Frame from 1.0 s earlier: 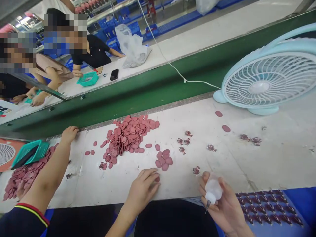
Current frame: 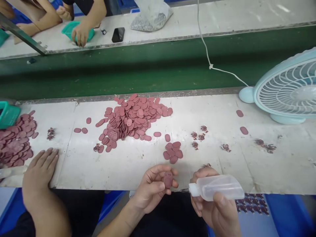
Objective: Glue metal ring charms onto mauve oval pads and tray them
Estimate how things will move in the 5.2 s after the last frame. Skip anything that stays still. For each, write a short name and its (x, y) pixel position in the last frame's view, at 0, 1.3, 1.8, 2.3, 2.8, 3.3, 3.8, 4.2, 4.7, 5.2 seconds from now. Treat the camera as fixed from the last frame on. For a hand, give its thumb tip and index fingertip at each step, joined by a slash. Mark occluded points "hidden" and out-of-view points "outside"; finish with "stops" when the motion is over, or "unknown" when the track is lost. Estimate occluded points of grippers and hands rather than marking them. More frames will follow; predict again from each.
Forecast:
translucent glue bottle: (218, 188) hidden hidden (242, 209) (245, 177) (247, 159) (249, 147) stops
mauve oval pad: (168, 180) (176, 185) (178, 186) (179, 184) (166, 174) (160, 171) (163, 174) (174, 179) (175, 182) (169, 168)
metal ring charm: (225, 147) (225, 147) (225, 147) (225, 147) (225, 147) (225, 147) (217, 155) (207, 177) (179, 193) (171, 180)
left hand: (167, 185)/(169, 168) (172, 186)/(175, 176) (173, 187)/(177, 177) (175, 186)/(178, 176) (163, 174)/(165, 167) (157, 170)/(160, 164) (161, 173)/(164, 166) (172, 181)/(173, 172) (173, 183)/(173, 175) (167, 170)/(165, 170)

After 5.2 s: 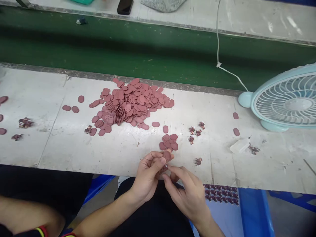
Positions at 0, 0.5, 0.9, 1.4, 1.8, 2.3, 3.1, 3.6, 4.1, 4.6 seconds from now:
mauve oval pad: (166, 157) (163, 153) (158, 153) (153, 156) (156, 159) (161, 167) (172, 175) (172, 175) (176, 179) (184, 178)
metal ring charm: (165, 169) (160, 172) (159, 174) (166, 172) (165, 169) (179, 172) (176, 175) (176, 176) (179, 179) (188, 177)
left hand: (165, 158)/(162, 158) (161, 155)/(159, 157) (157, 158)/(153, 161) (152, 159)/(150, 161) (154, 161)/(152, 164) (159, 171)/(156, 165) (169, 180)/(169, 179) (169, 181)/(170, 180) (171, 183)/(173, 183) (170, 174)/(172, 168)
right hand: (167, 176)/(165, 167) (160, 169)/(161, 164) (161, 166)/(158, 168) (168, 173)/(169, 168) (165, 174)/(165, 165) (181, 173)/(180, 168) (177, 183)/(175, 175) (179, 186)/(175, 176) (181, 187)/(179, 182) (192, 181)/(191, 176)

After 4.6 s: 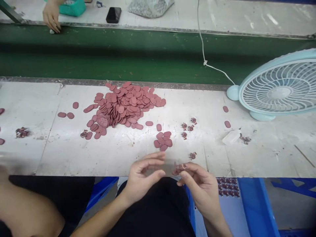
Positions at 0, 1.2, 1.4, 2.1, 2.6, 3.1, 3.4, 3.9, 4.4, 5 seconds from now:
translucent glue bottle: (231, 137) (231, 137) (231, 137) (231, 137) (231, 137) (231, 137) (231, 137) (244, 138) (231, 169) (214, 180)
mauve oval pad: (177, 170) (205, 201) (204, 199) (208, 202) (199, 210) (197, 207) (197, 207) (197, 207) (197, 207) hidden
metal ring charm: (180, 169) (205, 201) (204, 199) (208, 202) (199, 210) (197, 207) (197, 207) (197, 207) (197, 207) hidden
mauve oval pad: hidden hidden hidden hidden (155, 147) (152, 146) (160, 156) (161, 166) (164, 174) (166, 177)
right hand: (184, 173)/(183, 168) (204, 201)/(207, 199) (204, 200)/(206, 198) (206, 205)/(210, 203) (197, 208)/(198, 207) (213, 206)/(211, 209) (244, 171)/(232, 169) (241, 142)/(248, 141) (253, 175)/(228, 160) (228, 187)/(200, 169)

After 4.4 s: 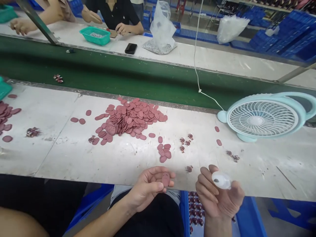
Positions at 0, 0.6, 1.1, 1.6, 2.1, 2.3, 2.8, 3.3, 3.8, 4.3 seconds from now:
translucent glue bottle: (221, 180) (208, 187) (213, 204) (216, 208) (218, 211) (217, 212) (208, 172) (204, 155) stops
mauve oval pad: (165, 180) (167, 182) (167, 184) (167, 185) (168, 186) (168, 186) (163, 183) (156, 173) (156, 173) (160, 177)
metal ring charm: (189, 169) (189, 169) (189, 169) (189, 169) (189, 169) (189, 169) (189, 169) (188, 169) (182, 171) (173, 180)
left hand: (166, 186)/(167, 171) (165, 182)/(165, 176) (165, 189)/(168, 177) (166, 190)/(169, 179) (166, 191)/(169, 179) (166, 190)/(170, 179) (162, 184)/(164, 175) (154, 174)/(156, 166) (155, 175)/(157, 167) (158, 180)/(160, 170)
right hand: (236, 182)/(217, 171) (216, 188)/(195, 175) (194, 195)/(191, 182) (195, 197)/(192, 185) (198, 200)/(193, 185) (194, 202)/(191, 186) (217, 158)/(212, 150) (192, 170)/(194, 171) (180, 173)/(180, 169) (176, 186)/(172, 179)

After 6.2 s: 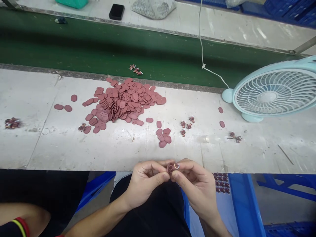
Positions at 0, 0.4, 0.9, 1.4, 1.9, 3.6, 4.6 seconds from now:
mauve oval pad: (171, 169) (173, 166) (229, 186) (205, 209) (200, 206) hidden hidden
metal ring charm: (174, 168) (179, 166) (242, 189) (212, 212) (207, 208) hidden hidden
mauve oval pad: hidden hidden (162, 137) (161, 139) (160, 144) hidden hidden
bunch of metal ring charms: (136, 70) (136, 70) (136, 70) (136, 70) (136, 70) (188, 78) (187, 132)
left hand: (169, 175)/(168, 177) (172, 174)/(171, 171) (160, 144)/(166, 143) (160, 143)/(162, 140) (163, 145)/(163, 142) (142, 148)/(150, 146) (149, 181)/(154, 168)
right hand: (174, 172)/(175, 168) (178, 169)/(177, 165) (232, 186)/(232, 184) (207, 207)/(205, 206) (202, 204)/(202, 202) (185, 77)/(190, 74) (182, 137)/(185, 131)

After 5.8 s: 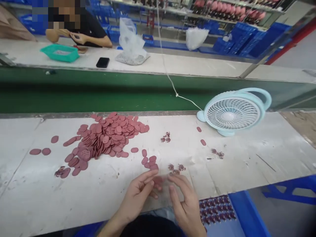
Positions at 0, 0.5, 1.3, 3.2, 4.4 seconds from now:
translucent glue bottle: (201, 163) (201, 163) (202, 160) hidden (207, 173)
mauve oval pad: (157, 181) (146, 199) (154, 212) (155, 227) (146, 215)
left hand: (157, 181)/(159, 171) (151, 197)/(154, 188) (152, 214)/(155, 201) (152, 231)/(158, 216) (143, 217)/(148, 205)
right hand: (171, 186)/(167, 175) (158, 192)/(156, 195) (208, 165)/(201, 163) unknown

